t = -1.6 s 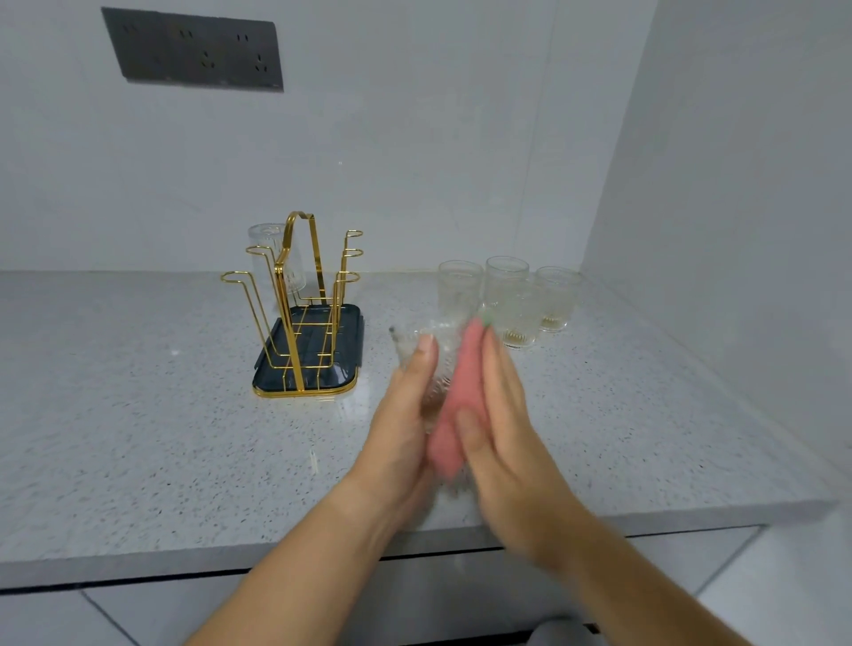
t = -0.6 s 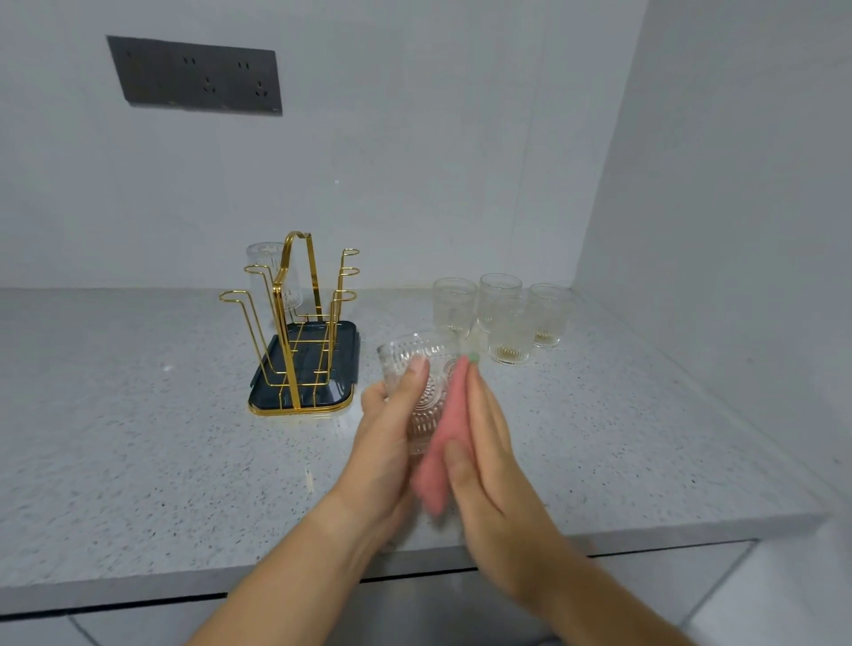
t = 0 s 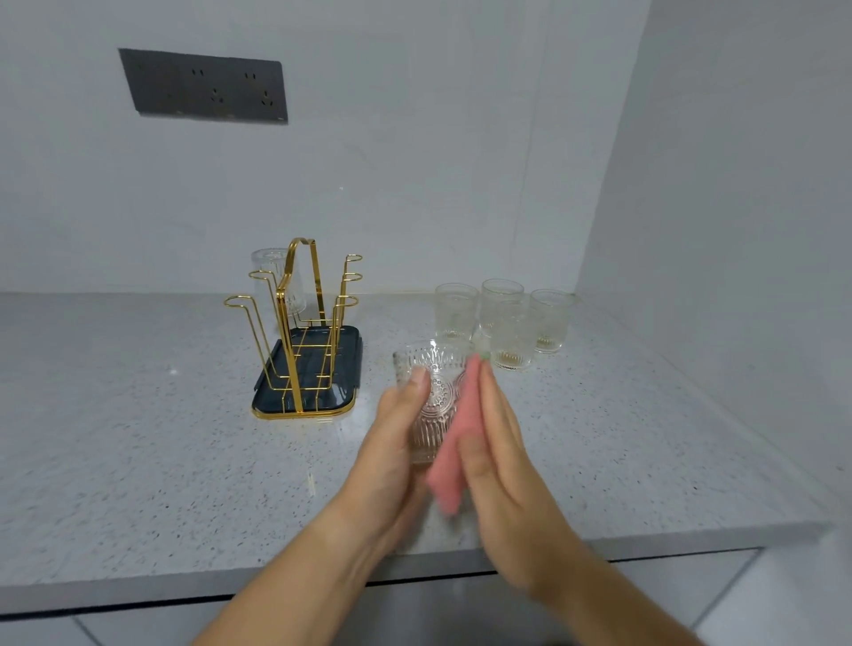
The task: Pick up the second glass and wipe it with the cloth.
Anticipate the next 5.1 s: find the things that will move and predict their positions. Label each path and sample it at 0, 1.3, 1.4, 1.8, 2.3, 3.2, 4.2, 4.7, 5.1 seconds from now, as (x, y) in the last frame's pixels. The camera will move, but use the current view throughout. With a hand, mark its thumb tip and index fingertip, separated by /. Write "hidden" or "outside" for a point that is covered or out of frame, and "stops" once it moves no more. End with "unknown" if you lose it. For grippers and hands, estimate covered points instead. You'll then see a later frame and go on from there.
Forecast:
clear embossed drinking glass: (433, 398) (434, 391) (428, 392) (439, 395) (446, 401) (452, 408) (451, 428) (464, 449) (474, 453)
pink cleaning cloth: (459, 434) (460, 420) (452, 440) (460, 425) (467, 421) (475, 403) (488, 393) (477, 451) (491, 461)
left hand: (434, 368)/(454, 375) (444, 369)/(455, 369) (434, 365)/(442, 371) (443, 374)/(466, 384) (429, 375)/(470, 380) (433, 384)/(483, 383) (443, 396)/(455, 402) (467, 420)/(472, 426) (471, 410)/(468, 430)
right hand: (464, 421)/(480, 354) (469, 403)/(480, 336) (453, 444)/(472, 367) (466, 411)/(483, 347) (480, 402)/(490, 338) (487, 379)/(497, 323) (473, 422)/(466, 415) (484, 465)/(441, 466) (457, 480)/(462, 503)

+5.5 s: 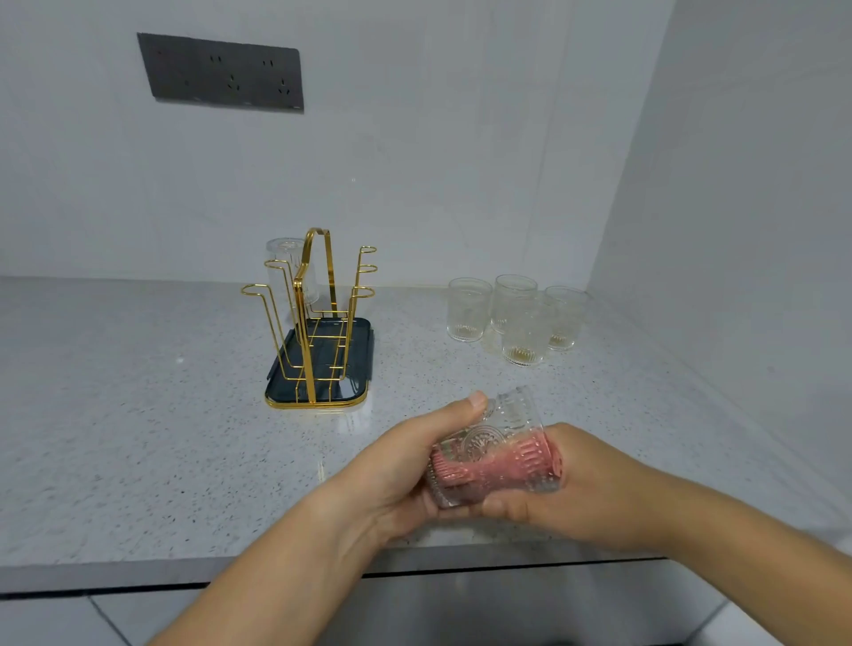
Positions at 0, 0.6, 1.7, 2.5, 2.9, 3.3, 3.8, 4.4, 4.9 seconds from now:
clear embossed drinking glass: (493, 453) (503, 430) (511, 430) (498, 436) (512, 446) (495, 459) (476, 425) (475, 422) (485, 417)
pink cleaning cloth: (503, 465) (505, 440) (526, 431) (507, 446) (527, 448) (516, 475) (544, 407) (510, 419) (519, 408)
left hand: (502, 404)/(515, 428) (464, 372)/(491, 413) (485, 399)/(490, 413) (484, 392)/(492, 435) (497, 408)/(507, 442) (478, 409)/(517, 466) (450, 391)/(480, 418) (458, 389)/(472, 411) (502, 443)/(466, 382)
right hand: (480, 496)/(457, 486) (478, 466)/(452, 447) (496, 439)/(478, 438) (489, 457)/(465, 456) (504, 448)/(484, 466) (486, 474)/(491, 527) (557, 379)/(538, 399) (520, 424)/(518, 412) (525, 389)/(489, 404)

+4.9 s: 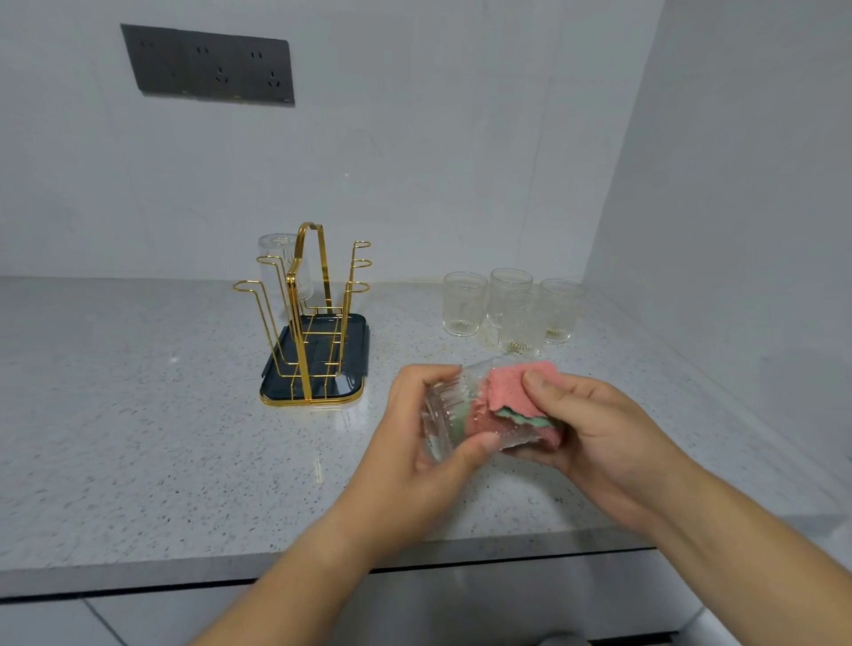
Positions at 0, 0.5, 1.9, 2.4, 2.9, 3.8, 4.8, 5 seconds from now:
clear embossed drinking glass: (482, 410) (489, 416) (480, 408) (479, 412) (479, 419) (452, 395) (454, 353) (456, 360)
pink cleaning cloth: (516, 401) (525, 411) (516, 397) (513, 402) (515, 407) (556, 357) (501, 388) (522, 354)
left hand: (499, 436)/(462, 375) (503, 425)/(469, 395) (497, 450)/(459, 363) (492, 461)/(472, 379) (485, 456)/(465, 389) (481, 427)/(443, 362) (491, 354)/(459, 339) (486, 358)/(478, 347)
right hand: (522, 381)/(486, 397) (533, 400)/(498, 416) (527, 378)/(490, 390) (522, 387)/(487, 395) (522, 395)/(487, 410) (580, 332)/(537, 342) (521, 352)/(482, 335) (536, 344)/(513, 313)

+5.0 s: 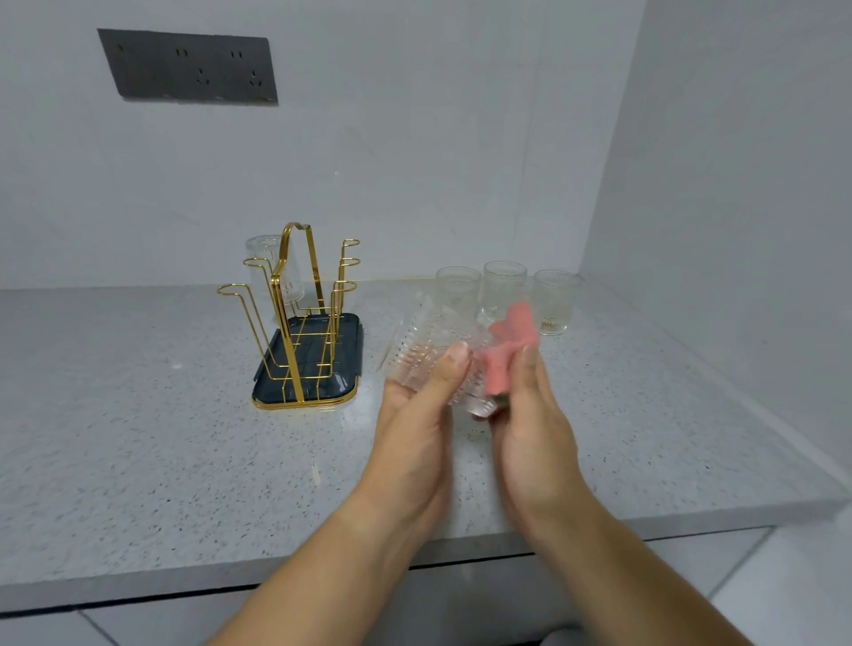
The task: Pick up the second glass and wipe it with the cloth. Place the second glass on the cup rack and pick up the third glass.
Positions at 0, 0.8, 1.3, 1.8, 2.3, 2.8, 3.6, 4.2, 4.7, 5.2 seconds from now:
clear embossed drinking glass: (443, 357) (444, 361) (441, 386) (439, 353) (417, 235) (393, 192) (351, 241) (352, 264) stops
pink cleaning cloth: (509, 349) (498, 422) (549, 425) (547, 396) stops
left hand: (472, 354)/(466, 343) (486, 389)/(445, 355) (478, 391)/(440, 360) (461, 356)/(438, 327) (449, 256)/(411, 217) (315, 101)/(327, 132) (318, 144)/(322, 188) (330, 180)/(325, 215) (337, 181)/(329, 217) (365, 152)/(336, 174)
right hand: (522, 338)/(501, 307) (503, 381)/(487, 426) (542, 419)/(519, 421) (504, 361)/(477, 370) (460, 233)/(404, 244) (398, 173)/(412, 166) (337, 234)/(357, 198) (336, 257)/(354, 221) (336, 258)/(354, 220) (410, 244)/(420, 216)

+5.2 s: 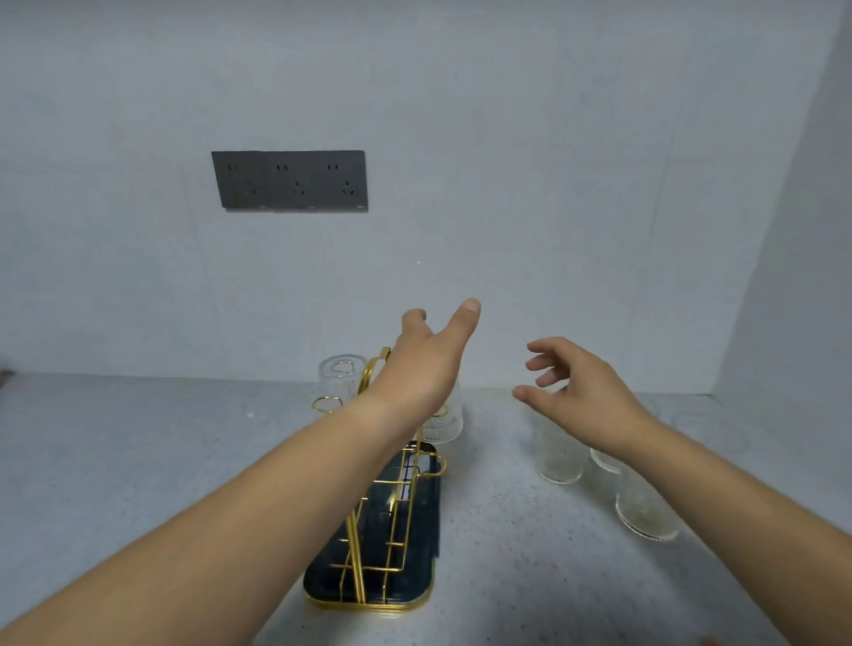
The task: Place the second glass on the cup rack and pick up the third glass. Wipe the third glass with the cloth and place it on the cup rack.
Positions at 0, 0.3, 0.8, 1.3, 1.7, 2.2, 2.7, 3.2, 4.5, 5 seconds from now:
clear embossed drinking glass: (651, 501) (651, 501) (664, 487) (679, 487) (596, 578) outside outside outside outside outside
left hand: (468, 295)/(427, 305) (598, 392)/(570, 382) (709, 501)/(631, 451) (687, 500)/(654, 456) (589, 541)/(595, 522) outside/(565, 622) outside outside outside outside
right hand: (513, 390)/(525, 350) (662, 450)/(671, 430) (658, 526)/(674, 481) (670, 517)/(681, 469) outside/(685, 611) outside outside outside outside/(721, 642) outside

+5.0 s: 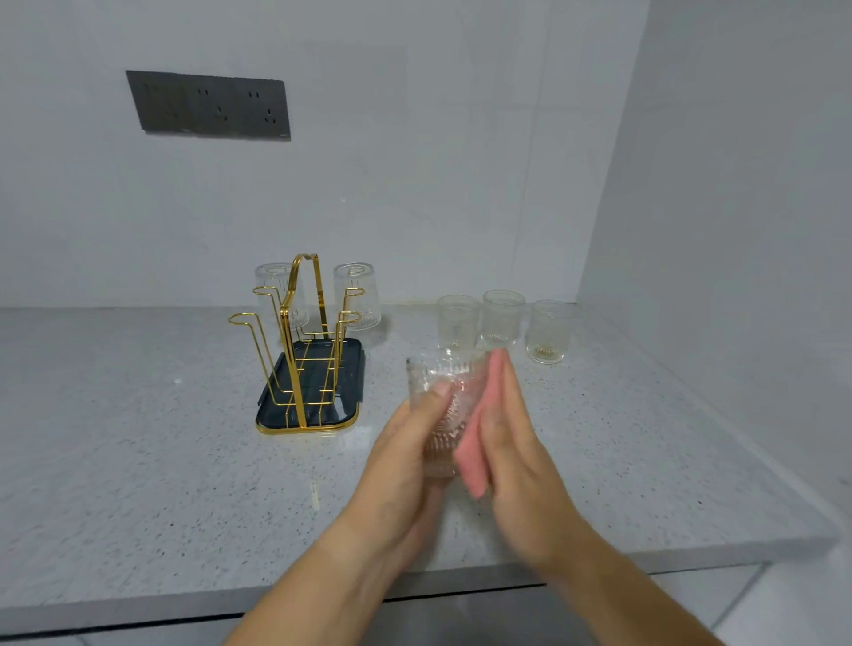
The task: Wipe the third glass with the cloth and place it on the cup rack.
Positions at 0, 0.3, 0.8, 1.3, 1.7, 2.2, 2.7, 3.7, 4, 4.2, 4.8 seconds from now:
clear embossed drinking glass: (447, 410) (446, 420) (437, 410) (440, 406) (447, 417) (458, 425) (460, 439) (469, 463) (474, 477) (481, 493) (481, 459)
pink cleaning cloth: (479, 426) (482, 430) (469, 439) (469, 429) (471, 463) (484, 448) (505, 387) (505, 455) (509, 473) (508, 495) (505, 461)
left hand: (456, 388)/(478, 385) (459, 389)/(463, 389) (451, 383)/(455, 387) (451, 373)/(454, 389) (457, 387)/(457, 396) (469, 394)/(463, 401) (442, 404)/(481, 411) (470, 420)/(497, 445) (472, 433)/(491, 461) (482, 452)/(489, 473) (456, 413)/(453, 446)
right hand: (491, 396)/(496, 341) (488, 396)/(491, 342) (480, 408)/(482, 352) (485, 397)/(488, 344) (480, 444)/(503, 377) (504, 417)/(513, 363) (515, 360)/(480, 413) (480, 506)/(458, 458) (481, 538)/(449, 505) (482, 551)/(447, 516) (465, 500)/(429, 478)

